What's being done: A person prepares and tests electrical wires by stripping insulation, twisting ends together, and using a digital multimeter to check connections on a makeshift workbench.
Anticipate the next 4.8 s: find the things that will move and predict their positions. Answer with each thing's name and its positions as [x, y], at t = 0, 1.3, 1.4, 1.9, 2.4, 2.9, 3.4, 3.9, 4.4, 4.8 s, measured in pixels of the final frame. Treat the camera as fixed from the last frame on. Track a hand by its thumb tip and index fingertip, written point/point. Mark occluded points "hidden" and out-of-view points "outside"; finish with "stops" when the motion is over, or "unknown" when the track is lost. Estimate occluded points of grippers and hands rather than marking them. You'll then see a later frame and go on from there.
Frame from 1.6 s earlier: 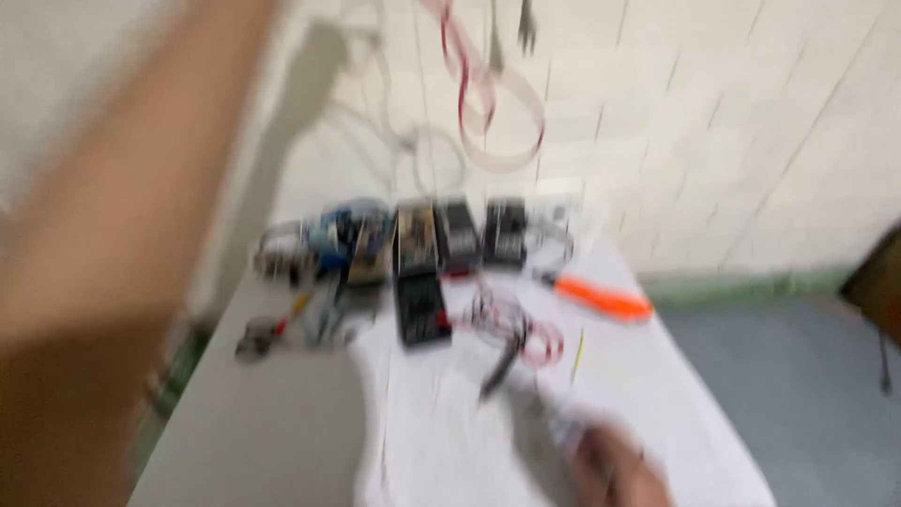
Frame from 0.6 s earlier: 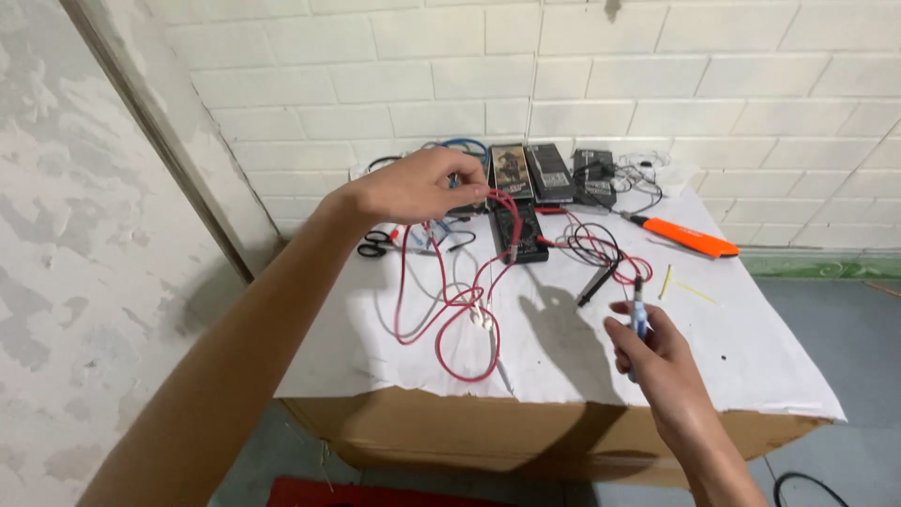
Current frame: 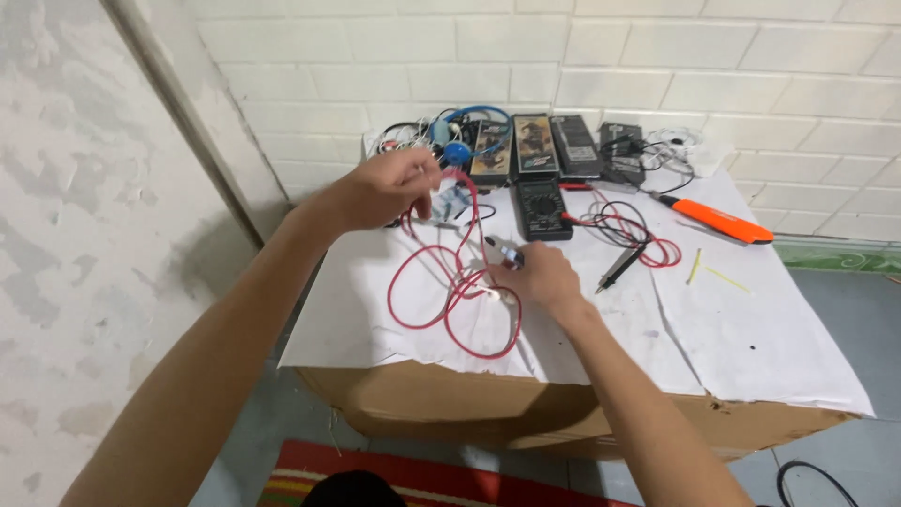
red earphone cable: [458, 275] [444, 272] [444, 275] [439, 262] [443, 294] [444, 295] [460, 304] [483, 267] [525, 288] [559, 281]
light blue pen-shaped cutter: [508, 253] [493, 255] [488, 258] [477, 249] [512, 278] [525, 249] [528, 302] [687, 214] [655, 164] [737, 106]
left hand: [436, 181]/[439, 197] [433, 271]/[445, 257] [434, 272]/[442, 260] [453, 291]/[448, 279] [435, 273]/[422, 268] [427, 249]/[430, 226] [517, 214]/[510, 204] [468, 70]/[486, 94] [639, 76]/[623, 76] [599, 249]/[594, 234]
right hand: [487, 277]/[513, 277] [470, 283]/[486, 283] [470, 285]/[485, 283] [456, 270]/[471, 280] [511, 306]/[525, 310] [508, 276]/[521, 274] [514, 342]/[526, 323] [640, 252]/[629, 229] [575, 176]/[591, 152] [678, 85]/[650, 103]

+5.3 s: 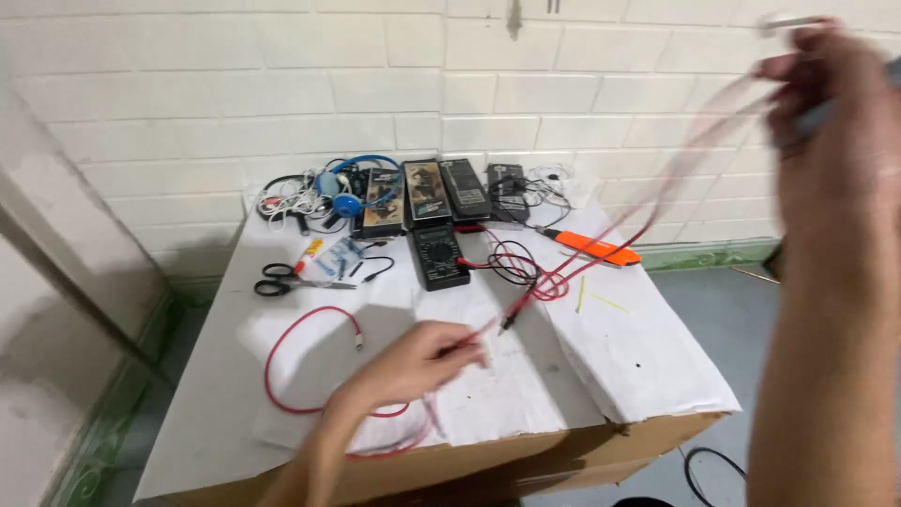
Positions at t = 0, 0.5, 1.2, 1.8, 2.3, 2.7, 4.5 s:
red earphone cable: [496, 324] [492, 316] [411, 333] [463, 364] [442, 358] [440, 362] [469, 327]
light blue pen-shaped cutter: [831, 110] [751, 237] [689, 335] [717, 342] [704, 320] [705, 327] [641, 331]
left hand: [476, 357]/[478, 371] [268, 308]/[272, 324] [510, 340]/[505, 306] [596, 362]/[593, 358] [596, 343]/[590, 337] [578, 352]/[578, 344] unknown
right hand: [834, 38]/[809, 32] [866, 219]/[839, 226] [659, 343]/[663, 354] [685, 357]/[713, 334] [677, 334]/[688, 336] [671, 334]/[689, 343] [628, 337]/[659, 347]

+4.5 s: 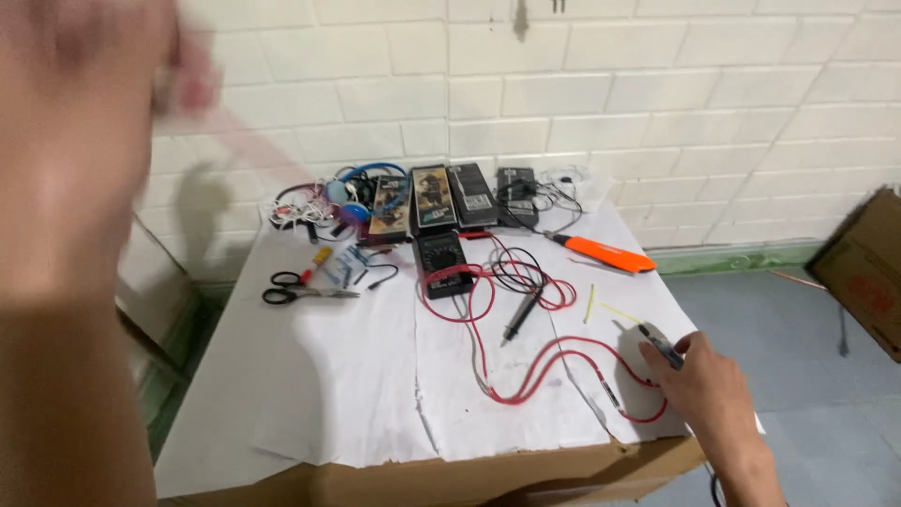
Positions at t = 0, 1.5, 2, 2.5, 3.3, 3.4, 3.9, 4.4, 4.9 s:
red earphone cable: [479, 338] [440, 368] [387, 365] [375, 366] [388, 354] [394, 363] [408, 359] [430, 379] [423, 373]
light blue pen-shaped cutter: [662, 346] [466, 314] [439, 331] [464, 276] [403, 295] stops
yellow cotton swab: [590, 303] [590, 303] [590, 303] [590, 303] [590, 303] [590, 303] [554, 311] [511, 321] [459, 332]
right hand: [647, 353]/[683, 364] [444, 337]/[471, 322] [455, 349]/[443, 320] [459, 278]/[468, 251] [408, 294]/[426, 297] [401, 314]/[427, 303] [589, 294]/[608, 306] [616, 314]/[625, 320] [469, 347]/[451, 347]

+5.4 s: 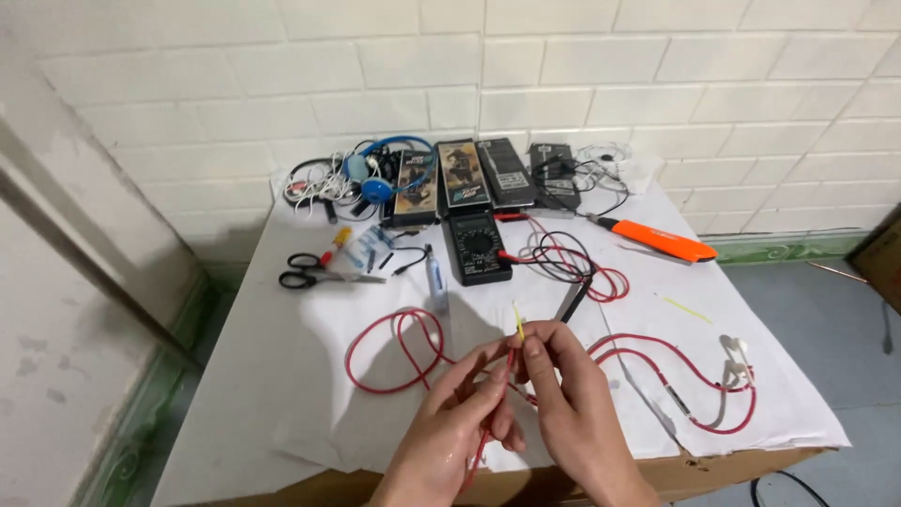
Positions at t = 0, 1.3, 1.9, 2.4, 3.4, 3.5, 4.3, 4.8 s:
red earphone cable: [439, 355] [441, 373] [450, 394] [444, 385] [451, 396] [450, 397] [428, 388] [442, 397]
yellow cotton swab: [520, 327] [556, 99] [520, 112] [480, 155] [498, 139] [477, 159] [486, 185] [492, 173]
left hand: [499, 373]/[525, 349] [415, 133]/[420, 127] [432, 170]/[429, 162] [444, 172]/[443, 165] [432, 168]/[428, 158] [430, 165]/[426, 156] [422, 173]/[427, 160] [408, 171]/[411, 159]
right hand: [529, 347]/[511, 346] [550, 110]/[521, 107] [517, 106]/[516, 114] [477, 146]/[481, 154] [496, 132]/[488, 148] [484, 146]/[477, 158] [483, 205]/[471, 203] [480, 194]/[467, 195]

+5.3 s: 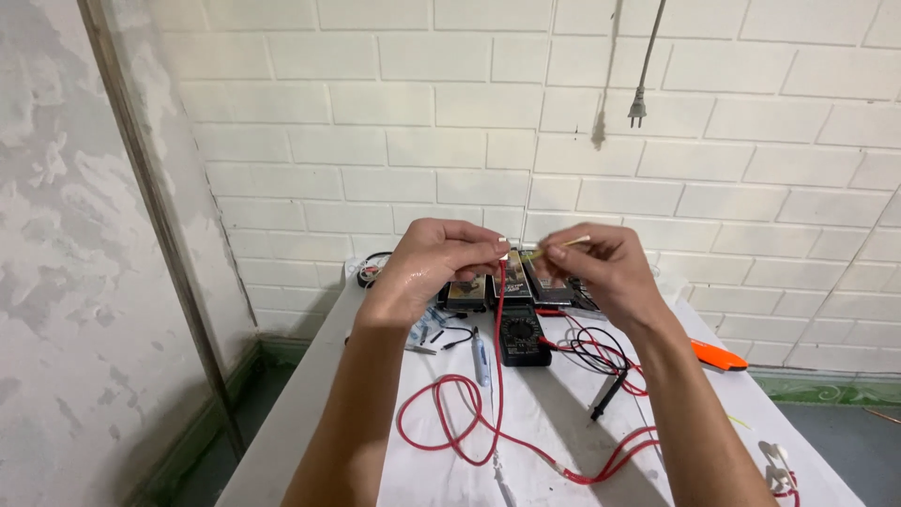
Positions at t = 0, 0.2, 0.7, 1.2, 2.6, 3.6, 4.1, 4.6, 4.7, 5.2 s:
red earphone cable: [496, 431] [487, 425] [489, 429] [479, 422] [488, 422] [496, 433] [508, 445] [514, 444] [512, 442] [505, 434]
yellow cotton swab: [553, 248] [533, 259] [550, 269] [529, 272] [522, 274] [517, 287] [521, 300] [524, 321] [522, 309] [523, 291]
left hand: [497, 251]/[501, 243] [499, 242]/[499, 238] [500, 246]/[499, 238] [483, 230]/[486, 224] [492, 232]/[508, 236] [498, 251]/[508, 253] [500, 267]/[501, 264] [505, 292]/[500, 285] [506, 284]/[501, 279] [509, 269]/[504, 270]
right hand: [549, 256]/[542, 250] [537, 270]/[534, 255] [541, 281]/[529, 268] [545, 288]/[536, 271] [535, 283]/[524, 272] [541, 294]/[527, 283] [532, 306]/[528, 298] [538, 321]/[525, 324] [536, 311]/[525, 314] [534, 304]/[528, 298]

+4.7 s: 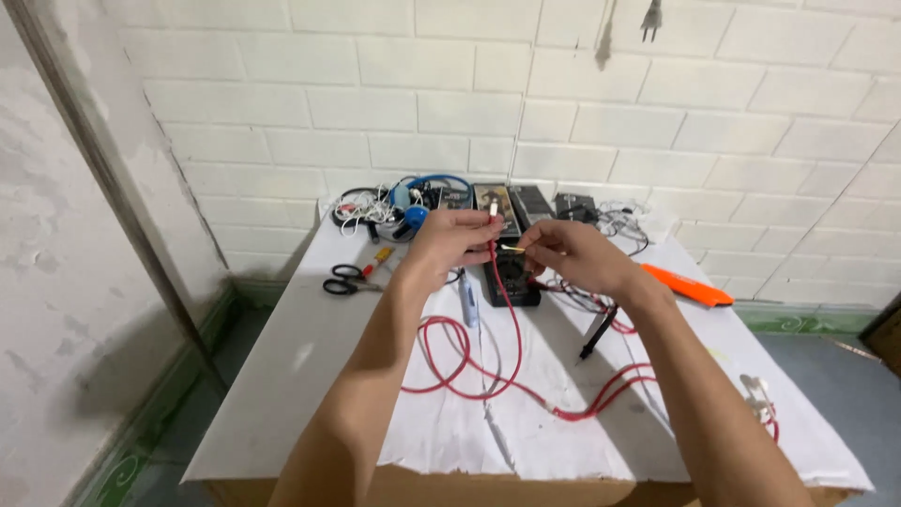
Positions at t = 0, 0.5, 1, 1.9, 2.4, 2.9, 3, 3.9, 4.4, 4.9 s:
red earphone cable: [507, 382] [501, 375] [501, 381] [501, 375] [500, 375] [498, 373] [497, 373] [492, 373] stops
yellow cotton swab: [521, 249] [523, 230] [528, 236] [525, 229] [526, 236] [521, 241] [521, 241] [516, 262] [516, 262] [520, 274]
left hand: [504, 223]/[497, 218] [509, 206]/[501, 208] [519, 192]/[512, 197] [514, 185]/[509, 191] [505, 178]/[506, 186] [505, 178]/[505, 185] [506, 177]/[505, 185] [505, 187]/[504, 191] [497, 181]/[496, 187] [488, 184]/[489, 189]
right hand: [535, 251]/[523, 255] [534, 244]/[528, 237] [545, 246]/[535, 239] [541, 237]/[530, 229] [542, 241]/[531, 234] [537, 248]/[524, 239] [537, 251]/[524, 241] [527, 263]/[517, 259] [523, 262]/[520, 263] [525, 270]/[531, 277]

